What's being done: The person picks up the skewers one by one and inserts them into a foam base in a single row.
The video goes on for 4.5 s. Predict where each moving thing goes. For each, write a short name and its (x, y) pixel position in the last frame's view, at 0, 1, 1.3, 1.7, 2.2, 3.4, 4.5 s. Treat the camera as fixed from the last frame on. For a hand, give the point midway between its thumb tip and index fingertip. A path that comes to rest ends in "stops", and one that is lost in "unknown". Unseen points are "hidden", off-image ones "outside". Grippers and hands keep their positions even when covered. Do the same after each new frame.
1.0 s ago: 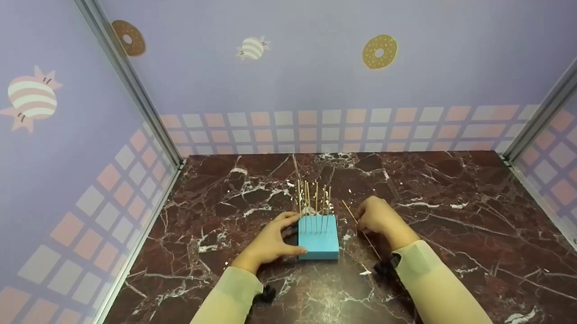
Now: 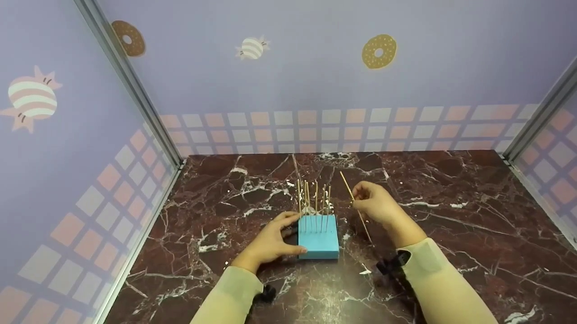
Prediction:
thin wooden skewer: (357, 210) (347, 194) (344, 195) (339, 198) (335, 200) (332, 206) (333, 208)
right hand: (350, 198) (344, 188) (341, 189) (334, 193) (331, 196) (329, 206) (330, 210)

